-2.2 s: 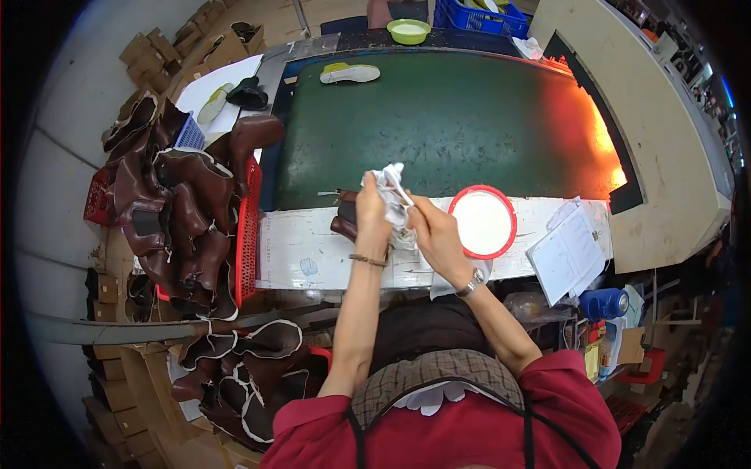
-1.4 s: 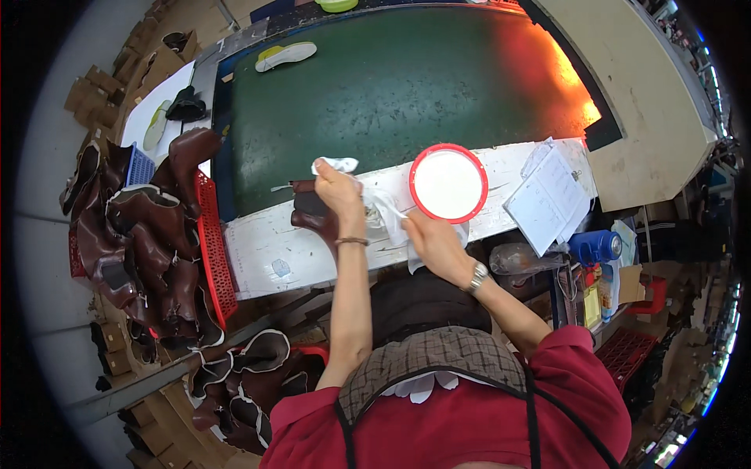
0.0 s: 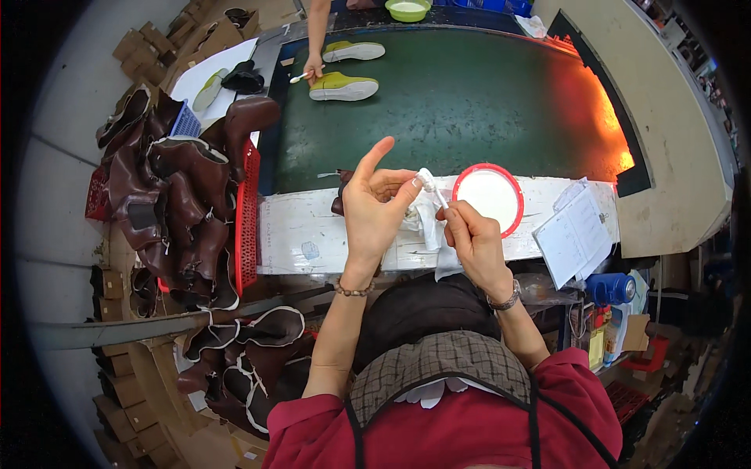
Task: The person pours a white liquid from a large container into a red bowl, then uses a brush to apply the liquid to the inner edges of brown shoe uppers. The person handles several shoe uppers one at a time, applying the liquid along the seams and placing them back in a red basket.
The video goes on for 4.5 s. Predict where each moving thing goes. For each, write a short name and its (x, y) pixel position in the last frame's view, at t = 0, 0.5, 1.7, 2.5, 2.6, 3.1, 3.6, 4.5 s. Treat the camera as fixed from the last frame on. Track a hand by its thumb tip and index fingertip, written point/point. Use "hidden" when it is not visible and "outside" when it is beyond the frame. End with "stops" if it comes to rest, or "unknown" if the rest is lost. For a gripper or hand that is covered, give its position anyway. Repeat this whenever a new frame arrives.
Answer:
white and purple toothbrush: (444, 204) (405, 203) (419, 206) (414, 200) (414, 199) (418, 182) (468, 207) (425, 199)
left hand: (417, 183)/(390, 142) (375, 183)/(351, 168) (340, 169)/(342, 170) (402, 188)/(398, 186) (402, 188)/(398, 187) (377, 165)/(371, 174) (368, 169)/(377, 180) (384, 177)/(380, 185)
right hand: (448, 214)/(444, 221) (411, 211)/(419, 216) (423, 203)/(415, 218) (422, 206)/(417, 211) (421, 207)/(418, 212) (425, 192)/(431, 198) (475, 197)/(454, 205) (434, 206)/(438, 209)

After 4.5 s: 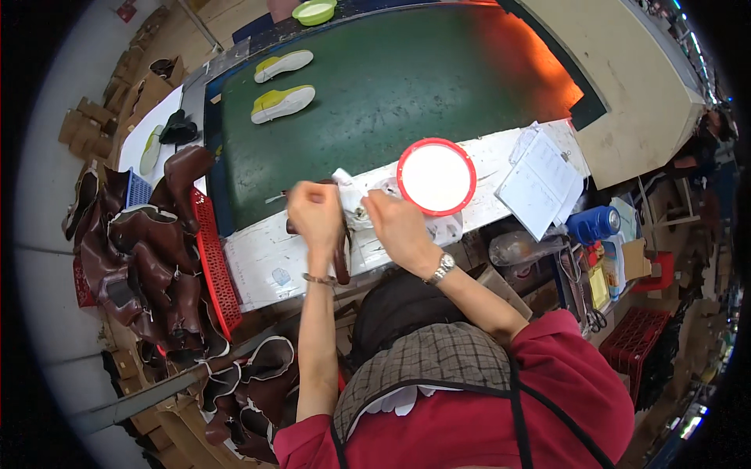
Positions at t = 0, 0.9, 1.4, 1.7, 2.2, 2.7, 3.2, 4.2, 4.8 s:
white and purple toothbrush: (361, 197) (468, 165) (515, 136) (480, 127) (478, 129) (493, 129) (486, 137) (478, 176) (388, 197)
brown boot on a last with white insole: (332, 229) (332, 229) (332, 229) (332, 229) (332, 229) (332, 229) (332, 229) (331, 240) (378, 251)
left hand: (319, 187)/(319, 196) (463, 159)/(463, 156) (515, 141)/(516, 128) (479, 109)/(479, 103) (320, 250)/(327, 250) (434, 323)/(447, 323) (407, 311)/(415, 307) (346, 261)/(313, 239) (397, 283)/(361, 256)
right hand: (372, 201)/(378, 203) (485, 175)/(489, 169) (527, 140)/(529, 135) (503, 114)/(497, 120) (470, 130)/(471, 134) (487, 135)/(483, 142) (484, 139)/(482, 153) (487, 178)/(487, 173) (399, 204)/(396, 195)

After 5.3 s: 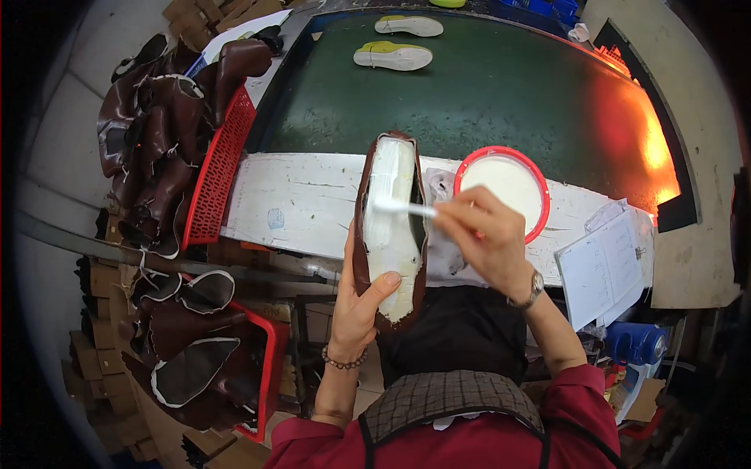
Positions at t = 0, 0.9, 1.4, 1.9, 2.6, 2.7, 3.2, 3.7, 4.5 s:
white and purple toothbrush: (427, 211) (442, 197) (444, 192) (438, 242) (364, 173) (376, 153) (362, 228) (386, 242) (597, 188)
brown boot on a last with white insole: (391, 229) (361, 204) (359, 201) (346, 202) (344, 232) (344, 232) (347, 234) (336, 214) (509, 88)
left hand: (396, 277)/(369, 226) (395, 273)/(339, 215) (391, 270)/(331, 212) (367, 248)/(319, 204) (333, 284)/(354, 238) (333, 286)/(355, 239) (344, 284)/(357, 241) (350, 269)/(328, 220) (486, 129)/(482, 69)
right hand: (443, 217)/(444, 206) (453, 205)/(456, 194) (456, 200)/(458, 187) (454, 246)/(453, 232) (386, 179)/(385, 170) (395, 162)/(394, 154) (396, 226)/(391, 216) (412, 246)/(410, 234) (590, 192)/(590, 186)

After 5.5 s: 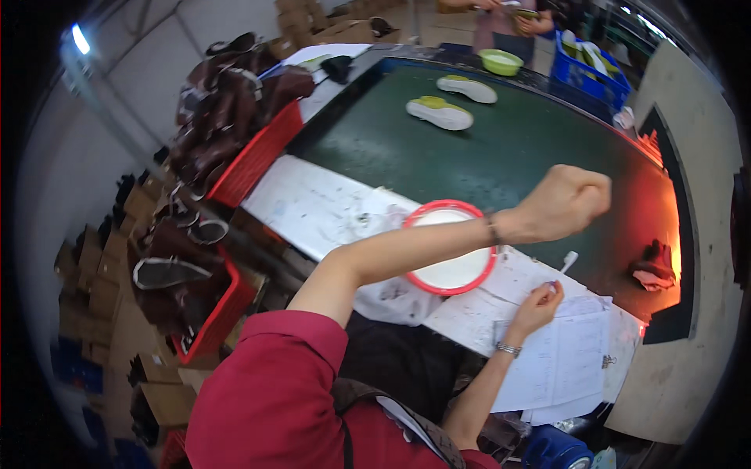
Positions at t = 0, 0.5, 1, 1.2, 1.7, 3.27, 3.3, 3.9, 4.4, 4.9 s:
white and purple toothbrush: (559, 276) (572, 266) (550, 276) (549, 285) (548, 279) (459, 248) (454, 244) (449, 232) (477, 247) (492, 280)
brown leather shoe upper: (199, 103) (199, 103) (204, 99) (224, 85) (247, 79) (363, 287) (361, 286) (357, 253) (347, 202) (342, 213)
left hand: (592, 203)/(594, 222) (300, 197)/(302, 224) (216, 108)/(209, 96) (205, 101)/(200, 90) (200, 114)/(201, 90) (360, 256)/(380, 242) (360, 256)/(381, 242) (347, 219)/(364, 197) (340, 182)/(341, 167) (326, 252)/(327, 191)
right hand: (549, 285)/(557, 281) (564, 272)/(562, 266) (541, 287)/(535, 282) (538, 295)/(533, 289) (537, 285)/(536, 278) (473, 257)/(476, 243) (469, 255)/(472, 241) (454, 244)/(458, 232) (477, 260)/(481, 251) (498, 286)/(502, 284)

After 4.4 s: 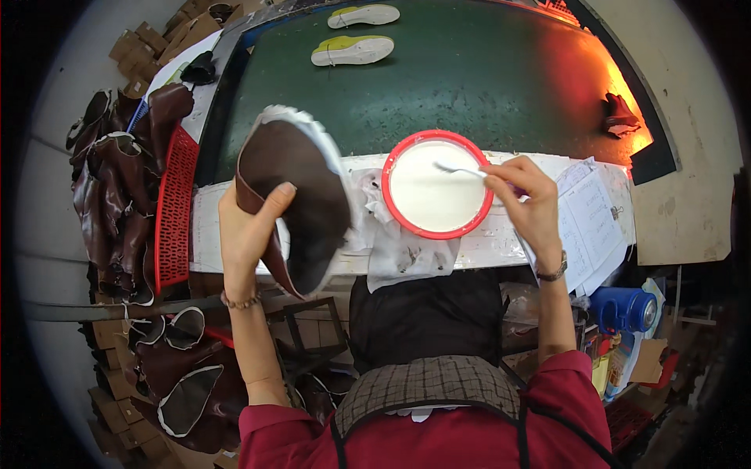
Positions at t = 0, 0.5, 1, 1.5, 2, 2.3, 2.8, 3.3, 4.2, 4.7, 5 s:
white and purple toothbrush: (479, 174) (495, 195) (504, 181) (489, 175) (484, 191) (478, 207) (500, 180) (503, 173) (463, 157) (411, 168) (463, 173)
brown leather shoe upper: (296, 199) (291, 209) (324, 178) (383, 165) (372, 105) (327, 84) (302, 100) (340, 203) (386, 241) (423, 254) (394, 247)
left hand: (289, 187)/(276, 168) (307, 263)/(268, 202) (315, 251)/(282, 198) (383, 255)/(323, 192) (366, 186)/(331, 157) (357, 181)/(317, 164) (318, 183)/(280, 148) (258, 279)/(294, 254) (291, 276)/(336, 237) (332, 298)/(384, 254) (314, 274)/(348, 209)
right hand: (486, 187)/(485, 176) (504, 198)/(507, 195) (508, 191)/(510, 180) (496, 179)/(499, 165) (491, 197)/(495, 179) (486, 213)/(490, 195) (508, 187)/(510, 181) (508, 182)/(511, 169) (475, 161)/(474, 148) (439, 169)/(433, 154) (472, 179)/(469, 165)

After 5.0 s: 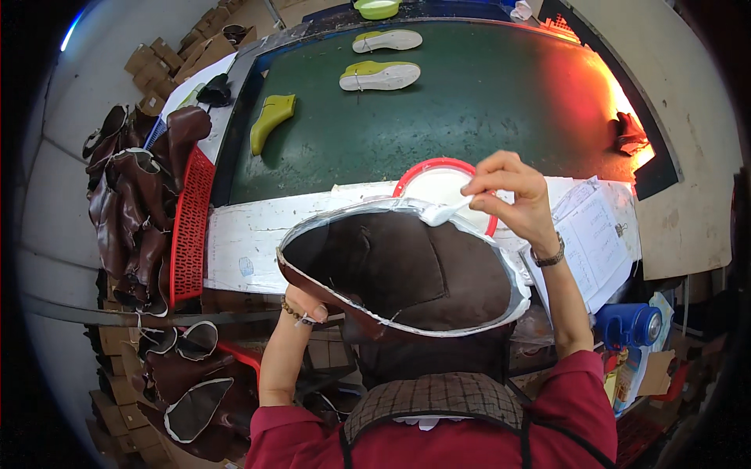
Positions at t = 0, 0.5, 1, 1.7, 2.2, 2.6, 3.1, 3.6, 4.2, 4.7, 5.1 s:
white and purple toothbrush: (466, 200) (533, 185) (539, 183) (535, 183) (536, 177) (537, 181) (538, 180) (499, 223) (503, 217) stops
brown leather shoe upper: (401, 270) (333, 160) (351, 132) stops
brown leather shoe upper: hidden hidden hidden (182, 446) (181, 431) (171, 457) (192, 271) (302, 228) (300, 236) (281, 242) (280, 248)
left hand: (327, 293)/(360, 235) (320, 206)/(315, 167) (355, 170)/(342, 137) (166, 392)/(148, 416) (190, 442)/(186, 447) outside (176, 286)/(165, 270) (335, 266)/(339, 244) (250, 236)/(231, 223) (235, 290)/(237, 275) (246, 268)/(243, 256)
right hand: (475, 206)/(471, 193) (534, 192)/(527, 189) (538, 192)/(533, 189) (535, 185)/(529, 187) (535, 183)/(530, 179) (534, 186)/(529, 181) (540, 186)/(533, 181) (508, 228)/(510, 222) (513, 215)/(514, 207) (286, 264)/(286, 247) (300, 261)/(296, 257)

